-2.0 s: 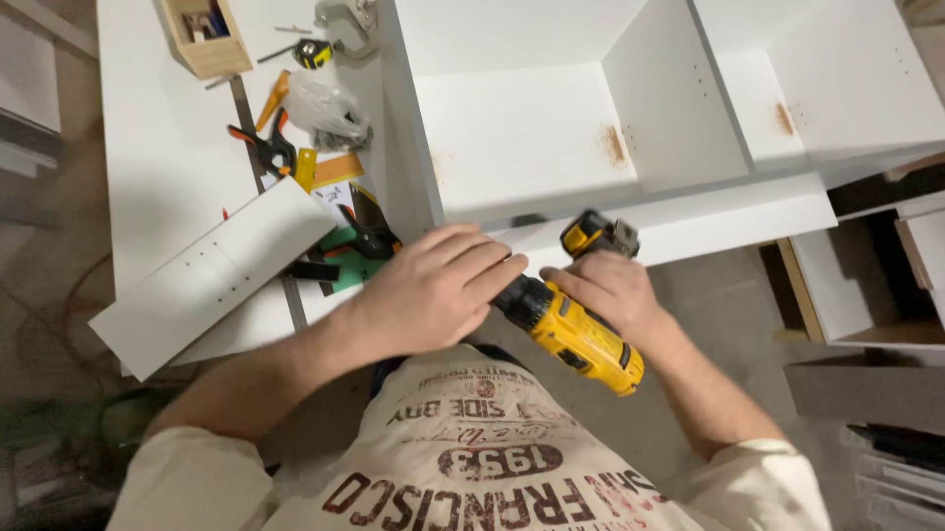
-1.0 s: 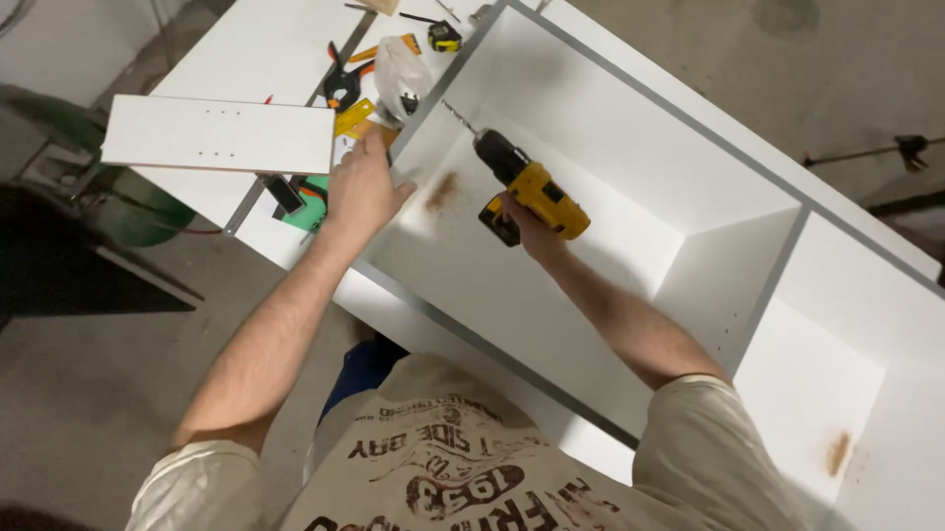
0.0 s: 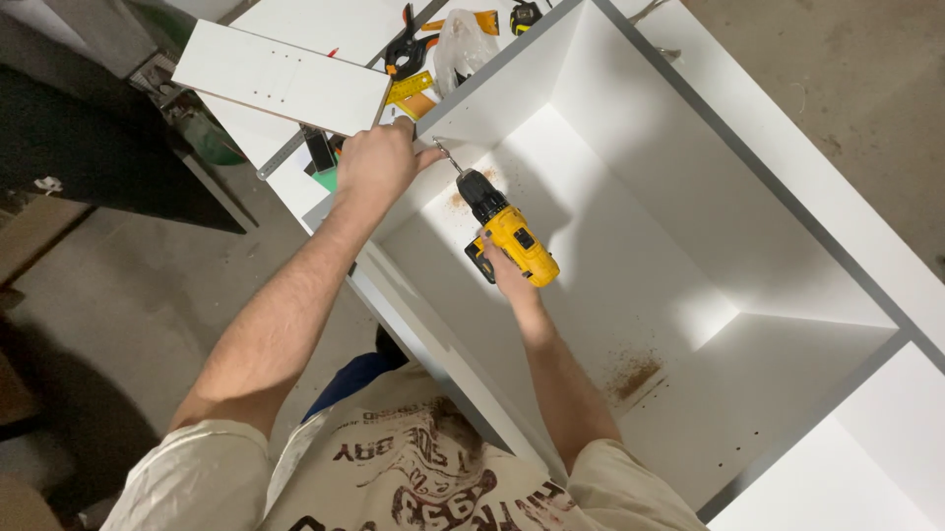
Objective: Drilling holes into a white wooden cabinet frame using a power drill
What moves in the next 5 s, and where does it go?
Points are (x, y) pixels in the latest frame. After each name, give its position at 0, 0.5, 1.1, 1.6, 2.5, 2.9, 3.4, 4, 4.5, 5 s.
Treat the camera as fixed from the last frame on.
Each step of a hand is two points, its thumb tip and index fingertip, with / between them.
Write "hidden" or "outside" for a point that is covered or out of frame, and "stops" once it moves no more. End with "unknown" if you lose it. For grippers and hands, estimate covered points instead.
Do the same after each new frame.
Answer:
yellow and black cordless drill: (509, 236) (512, 236) (508, 235) (508, 232) (585, 227) (592, 280) (283, 305) (328, 258) (341, 253) (338, 274)
left hand: (438, 157)/(402, 148) (438, 155)/(405, 148) (436, 154)/(405, 148) (436, 155)/(408, 149) (423, 138)/(409, 154) (319, 150)/(317, 152) (417, 124)/(417, 128) (413, 123)/(418, 121) (390, 98)/(393, 90) (350, 245)/(357, 232)
right hand: (482, 233)/(488, 250) (487, 231)/(492, 250) (494, 228)/(499, 241) (491, 228)/(499, 245) (539, 212)/(542, 218) (523, 246)/(531, 247) (288, 319)/(305, 288) (319, 263)/(328, 261) (322, 259)/(346, 241) (366, 298)/(368, 281)

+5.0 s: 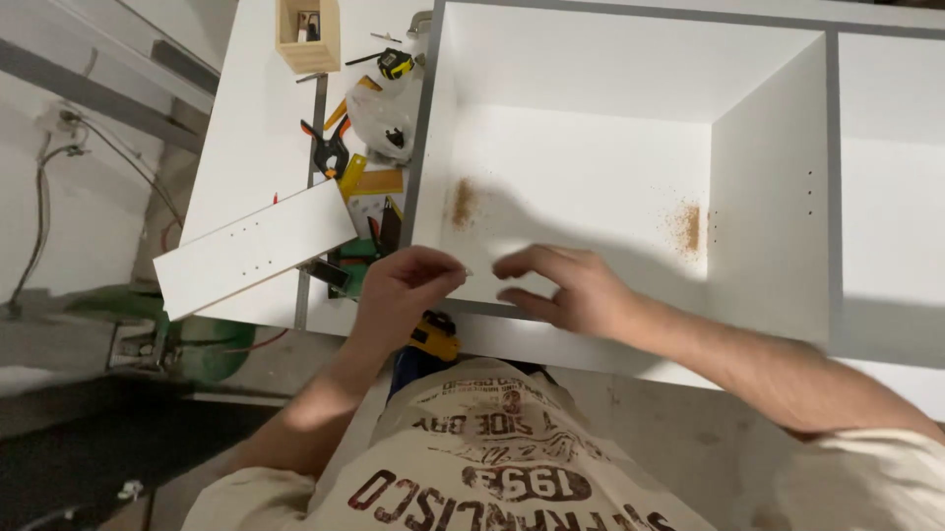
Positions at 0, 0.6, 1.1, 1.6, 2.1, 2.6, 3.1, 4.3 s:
small metal shelf pin: (468, 271) (457, 210) (435, 177) (433, 174) (433, 171) (437, 175) (432, 175) hidden
left hand: (460, 277)/(456, 265) (447, 215)/(435, 209) (423, 210)/(405, 197) stops
right hand: (504, 300)/(497, 285) (463, 214)/(455, 202) (441, 183)/(439, 175) (434, 180)/(435, 173) (432, 177)/(434, 168) (435, 178)/(434, 170) (434, 181)/(433, 170) (429, 179)/(441, 178)

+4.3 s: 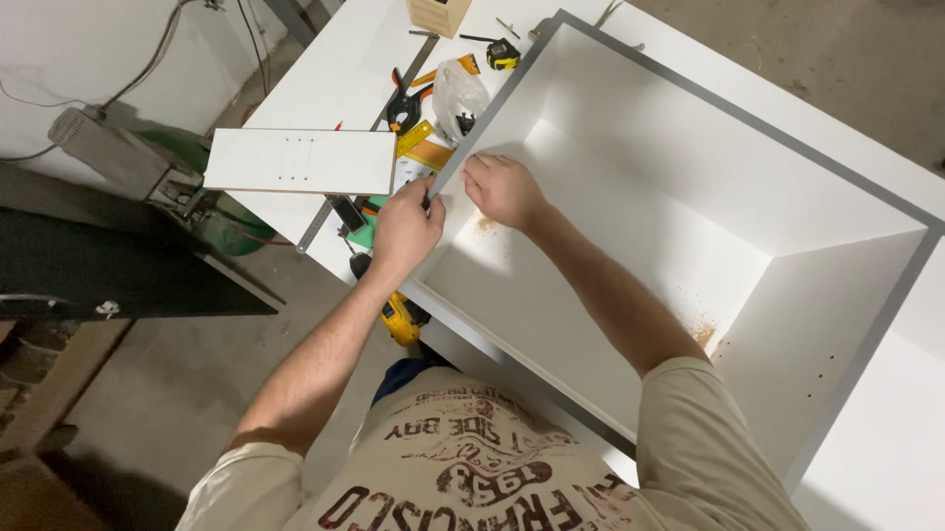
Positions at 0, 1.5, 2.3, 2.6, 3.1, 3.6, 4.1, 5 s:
yellow and black cordless drill: (399, 317) (399, 317) (399, 317) (390, 304) (191, 287) (598, 176) (572, 216) (558, 219)
left hand: (435, 196)/(434, 180) (434, 197)/(433, 179) (368, 189)/(367, 183) (369, 287)/(373, 275) (175, 276)/(227, 244) (488, 208)/(447, 152) (509, 178)/(452, 160) (495, 174)/(447, 166)
right hand: (464, 175)/(476, 179) (464, 175)/(479, 184) (480, 202)/(484, 203) (434, 344)/(429, 344) (284, 390)/(299, 337) (549, 193)/(550, 200) (542, 221)/(560, 231) (547, 221)/(556, 224)

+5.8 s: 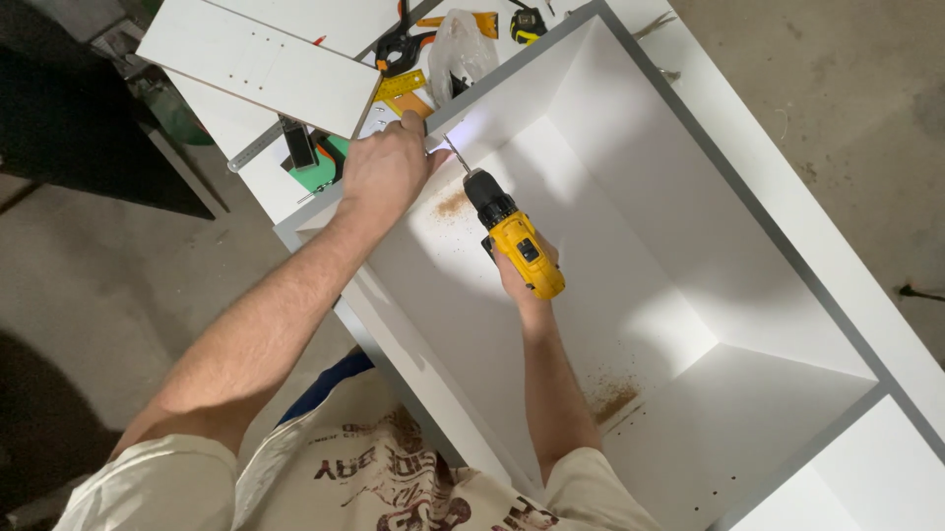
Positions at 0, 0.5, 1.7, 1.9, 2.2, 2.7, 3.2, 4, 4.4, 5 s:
yellow and black cordless drill: (517, 243) (540, 230) (538, 219) (545, 228) (597, 242) (601, 247) (668, 353) (628, 370) stops
left hand: (447, 161)/(411, 143) (481, 149)/(431, 120) (474, 136)/(430, 114) (469, 138)/(435, 121) (471, 131)/(439, 104) (622, 308)/(645, 266) (649, 368)/(645, 354) (615, 382)/(606, 368) (616, 387)/(621, 372) (614, 389)/(623, 374)
right hand: (514, 238)/(524, 247) (512, 225)/(526, 218) (511, 212)/(529, 218) (519, 217)/(534, 222) (559, 221)/(557, 228) (566, 272)/(639, 243) (686, 526)/outside (682, 521)/outside stops

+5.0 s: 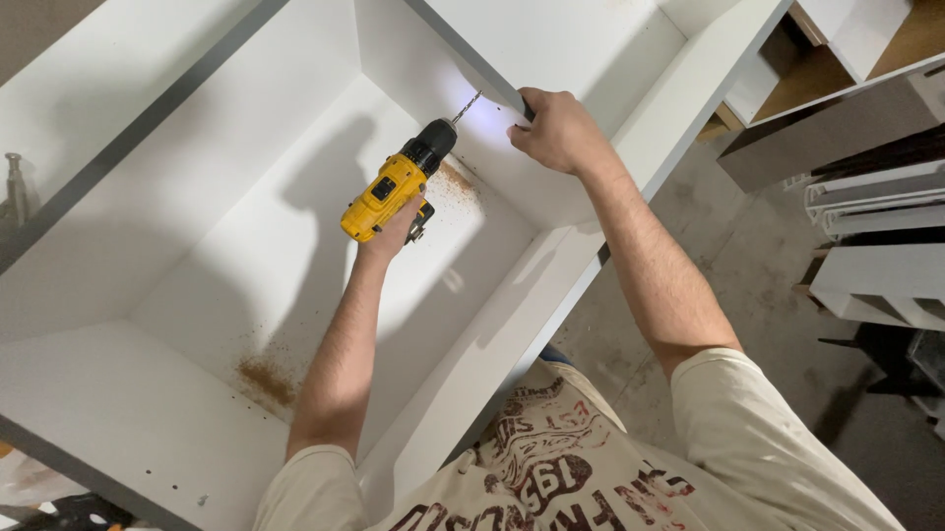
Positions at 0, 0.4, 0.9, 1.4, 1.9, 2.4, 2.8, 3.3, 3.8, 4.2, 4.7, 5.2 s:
yellow and black cordless drill: (393, 186) (391, 185) (402, 213) (407, 207) (408, 205) (409, 203) (412, 201) (409, 205) (419, 214) (426, 219) stops
left hand: (420, 186)/(404, 178) (419, 191)/(406, 185) (420, 212)/(403, 194) (432, 207)/(419, 201) (434, 204)/(421, 207) (437, 205)/(422, 199) (440, 204)/(422, 196) (437, 213)/(418, 195) (442, 209)/(425, 230) (449, 215)/(434, 233) (450, 219)/(440, 236) (449, 223)/(440, 237)
right hand: (518, 130)/(540, 127) (516, 130)/(539, 128) (519, 132)/(538, 129) (519, 130)/(539, 128) (518, 130)/(539, 126) (518, 129)/(538, 126) (519, 130)/(539, 126) (519, 131)/(539, 125) (535, 150)/(540, 133) stops

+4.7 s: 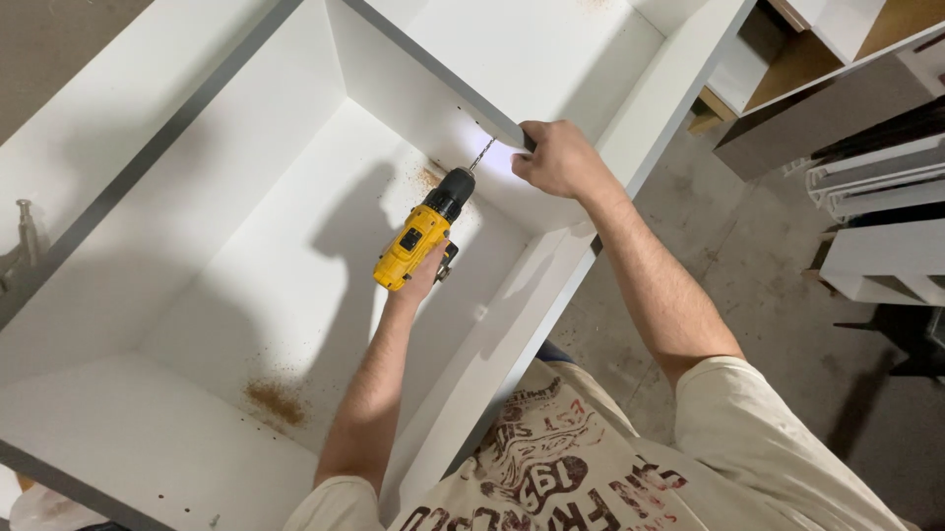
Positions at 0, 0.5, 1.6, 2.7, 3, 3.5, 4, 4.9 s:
yellow and black cordless drill: (419, 236) (418, 235) outside (514, 18) (501, 29) (496, 38) (501, 34) (514, 55)
left hand: (439, 234)/(429, 251) (438, 237)/(431, 252) (577, 58)/(513, 8) (501, 157)/(472, 161) stops
right hand: (519, 163)/(523, 148) (517, 164)/(520, 146) outside (519, 43)/(525, 34) (507, 57)/(504, 46) (501, 64)/(496, 54) (504, 57)/(499, 48) (516, 69)/(509, 62)

